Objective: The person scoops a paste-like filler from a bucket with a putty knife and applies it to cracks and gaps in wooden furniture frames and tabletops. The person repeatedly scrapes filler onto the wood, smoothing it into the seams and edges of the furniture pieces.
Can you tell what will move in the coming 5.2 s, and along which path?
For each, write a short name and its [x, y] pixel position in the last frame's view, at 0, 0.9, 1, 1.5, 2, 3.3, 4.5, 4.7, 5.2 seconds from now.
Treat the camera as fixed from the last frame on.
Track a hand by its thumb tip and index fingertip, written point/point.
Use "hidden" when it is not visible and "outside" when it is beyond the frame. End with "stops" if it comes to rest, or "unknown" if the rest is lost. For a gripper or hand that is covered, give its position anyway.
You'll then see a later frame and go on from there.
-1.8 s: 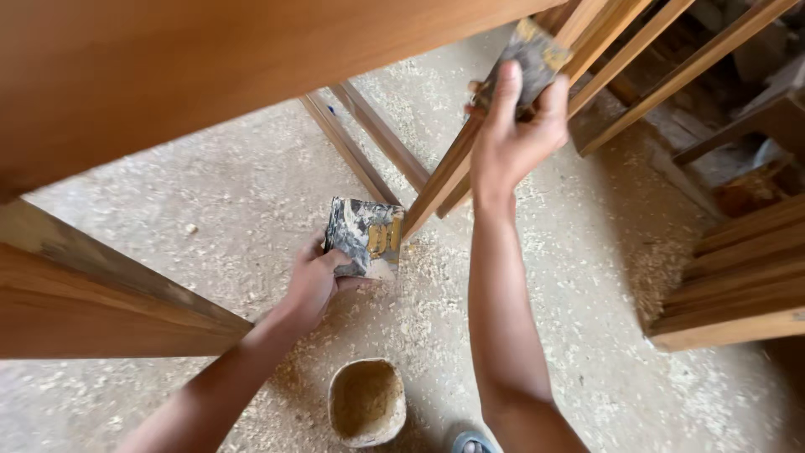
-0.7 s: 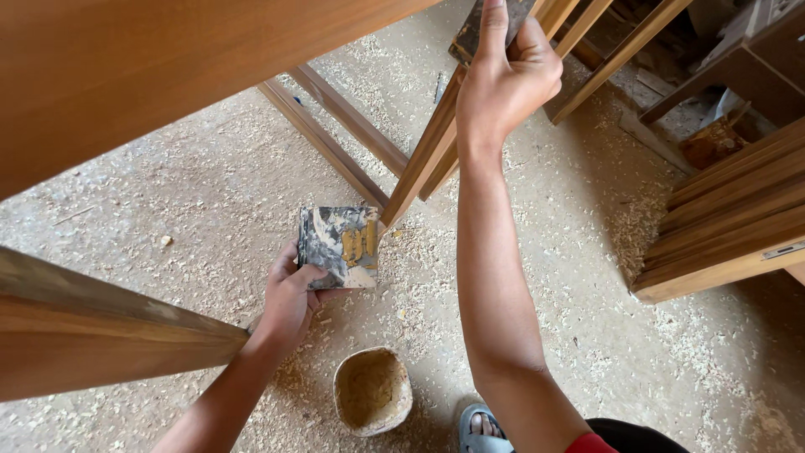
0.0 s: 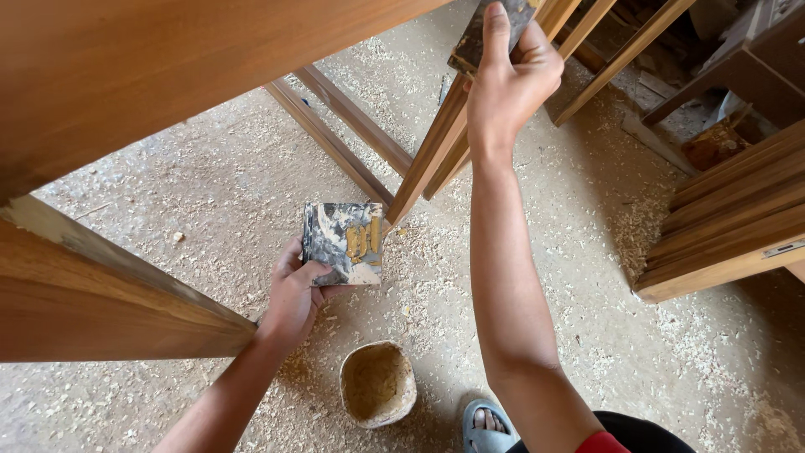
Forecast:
wide metal scraper plate with yellow filler: [343, 244] [336, 240] [338, 240] [337, 229] [344, 223] [353, 250] [363, 246] stops
small metal putty blade: [493, 30] [486, 16] [486, 14] [495, 87] [563, 31] [429, 267] outside outside [497, 11]
left hand: [327, 265]/[325, 232] [320, 261]/[319, 231] [322, 261]/[321, 231] [322, 250]/[322, 219] [328, 242]/[325, 212] [335, 270]/[335, 240] [344, 264]/[343, 236] [343, 264]/[348, 239] [340, 268]/[341, 241]
right hand: [499, 9]/[478, 45] outside/[482, 47] outside/[488, 45] [496, 81]/[493, 79] [533, 47]/outside [442, 261]/[420, 270] outside [533, 1]/outside [485, 23]/outside

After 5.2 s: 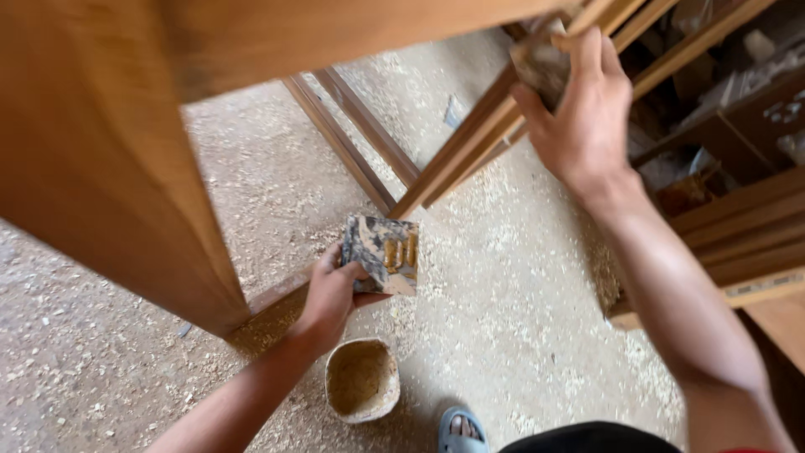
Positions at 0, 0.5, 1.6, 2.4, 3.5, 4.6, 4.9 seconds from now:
wide metal scraper plate with yellow filler: [381, 255] [366, 265] [352, 262] [345, 257] [364, 243] stops
small metal putty blade: [546, 63] [504, 54] [495, 36] [488, 42] outside outside outside
left hand: [360, 268]/[360, 244] [348, 276]/[350, 251] [331, 272]/[331, 249] [325, 271]/[326, 245] [343, 258]/[350, 231] stops
right hand: [531, 70]/[557, 31] [493, 50]/[519, 49] [476, 37]/[498, 42] [475, 44]/[498, 45] [565, 4]/outside outside outside

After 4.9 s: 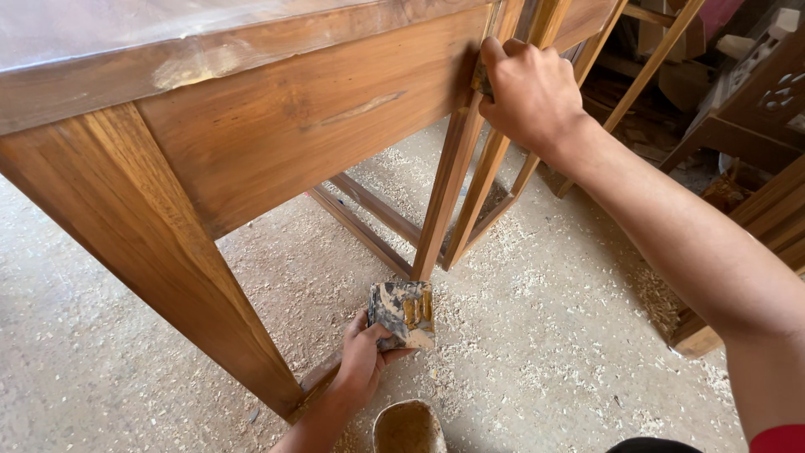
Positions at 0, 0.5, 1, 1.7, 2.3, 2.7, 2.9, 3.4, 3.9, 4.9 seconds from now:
wide metal scraper plate with yellow filler: [402, 315] [403, 315] [395, 308] [375, 306] [378, 310] [372, 316] [366, 318] [356, 323] [322, 349] [307, 352]
small metal putty blade: [484, 78] [489, 70] [506, 188] [442, 313] [432, 318] [445, 311] [454, 300] [438, 116] [414, 60] [384, 36]
left hand: [386, 328]/[389, 306] [387, 328]/[388, 305] [380, 326]/[380, 298] [361, 324]/[360, 296] [364, 327]/[360, 299] [353, 331]/[348, 311] [349, 334]/[348, 306] [337, 339]/[339, 315] [303, 367]/[306, 340] [289, 369]/[290, 343]
right hand: [504, 98]/[503, 57] [507, 88]/[506, 52] [490, 182]/[477, 174] [435, 325]/[424, 307] [425, 334]/[420, 317] [431, 333]/[429, 328] [449, 278]/[428, 309] [424, 126]/[432, 101] [389, 56]/[423, 39] [353, 26]/[393, 12]

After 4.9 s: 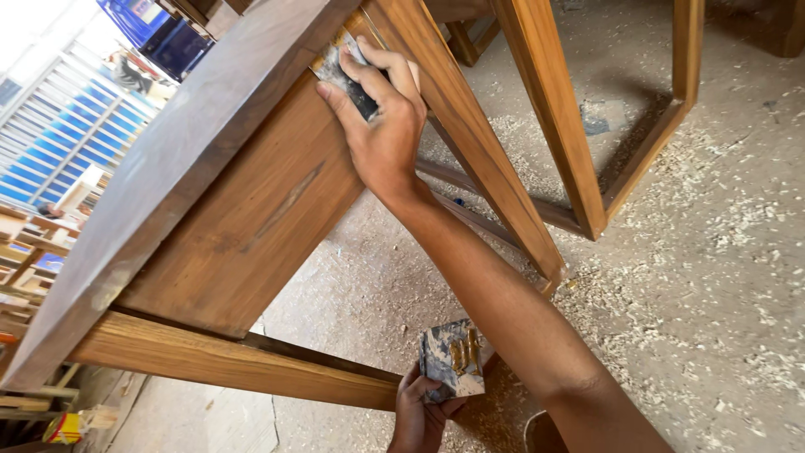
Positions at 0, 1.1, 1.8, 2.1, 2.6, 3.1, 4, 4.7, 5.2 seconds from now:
wide metal scraper plate with yellow filler: [452, 360] [430, 362] [432, 360] [429, 360] [430, 359] [424, 359] [425, 362] stops
small metal putty blade: [351, 76] [353, 76] [341, 91] [328, 95] [341, 102] [324, 97] [315, 113] [306, 117] [315, 121]
left hand: [434, 379]/[438, 352] [414, 383]/[417, 356] [416, 379]/[419, 354] [413, 377]/[416, 354] [414, 379]/[418, 353] [408, 376]/[410, 353] [409, 382]/[412, 355] [417, 383]/[424, 354] [410, 386]/[416, 357]
right hand: [322, 89]/[345, 51] [331, 90]/[351, 60] [321, 104]/[340, 75] [303, 111]/[323, 80] [321, 120]/[339, 95] [301, 113]/[316, 89] [298, 138]/[313, 101] [295, 147]/[305, 111] [297, 143]/[306, 99]

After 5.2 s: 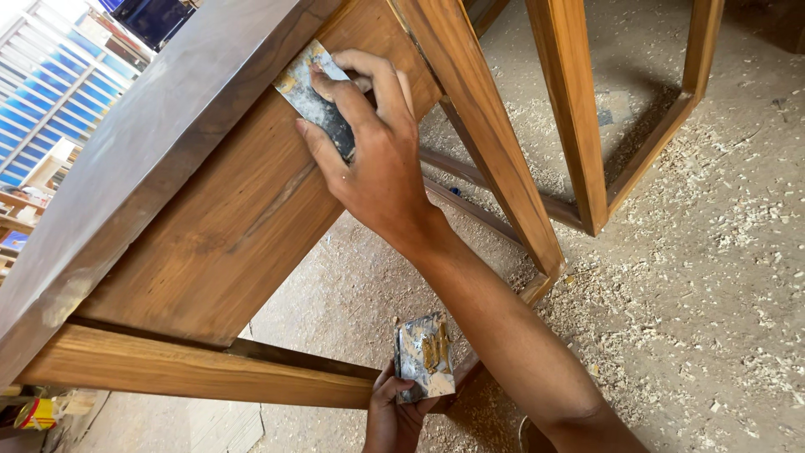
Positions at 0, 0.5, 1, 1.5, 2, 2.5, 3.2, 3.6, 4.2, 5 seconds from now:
small metal putty blade: [318, 97] [341, 100] [304, 102] [311, 107] [299, 112] [292, 111] [360, 66] [353, 39] [345, 44] [277, 121]
right hand: [298, 121]/[309, 71] [330, 126]/[338, 99] [278, 126]/[284, 89] [295, 131]/[305, 96] [296, 147]/[301, 117] [275, 137]/[273, 105] [350, 86]/[354, 52] [335, 63]/[340, 35] [324, 65]/[332, 41] [252, 149]/[255, 119]

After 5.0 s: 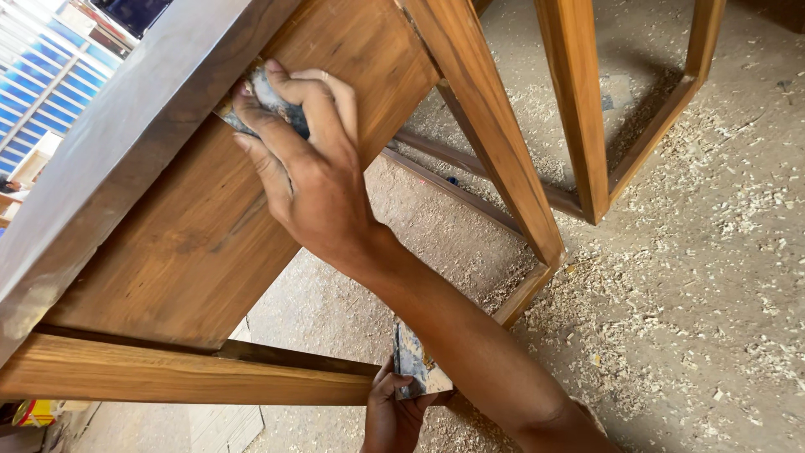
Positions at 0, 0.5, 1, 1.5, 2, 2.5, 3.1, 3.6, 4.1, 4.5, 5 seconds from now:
wide metal scraper plate with yellow filler: [419, 360] [421, 357] [417, 357] [403, 377] [398, 388] [399, 374] [394, 382] [393, 385] [391, 388] [398, 372] [405, 365]
small metal putty blade: [264, 106] [288, 110] [265, 104] [254, 118] [247, 120] [267, 104] [275, 120] [256, 114] [234, 132] [275, 91] [287, 94]
left hand: [404, 376]/[408, 342] [402, 378]/[407, 343] [399, 378]/[408, 347] [393, 386]/[401, 349] [390, 392]/[396, 353] [381, 393]/[386, 357] [379, 396]/[384, 358] [383, 397]/[390, 359] [379, 400]/[387, 361] [379, 395]/[389, 359] [388, 390]/[396, 351]
right hand: [238, 136]/[239, 103] [272, 144]/[274, 110] [246, 134]/[245, 113] [223, 147]/[229, 116] [242, 159]/[242, 136] [242, 140]/[245, 113] [253, 155]/[258, 127] [245, 144]/[247, 133] [217, 158]/[217, 142] [250, 123]/[256, 103] [269, 129]/[275, 107]

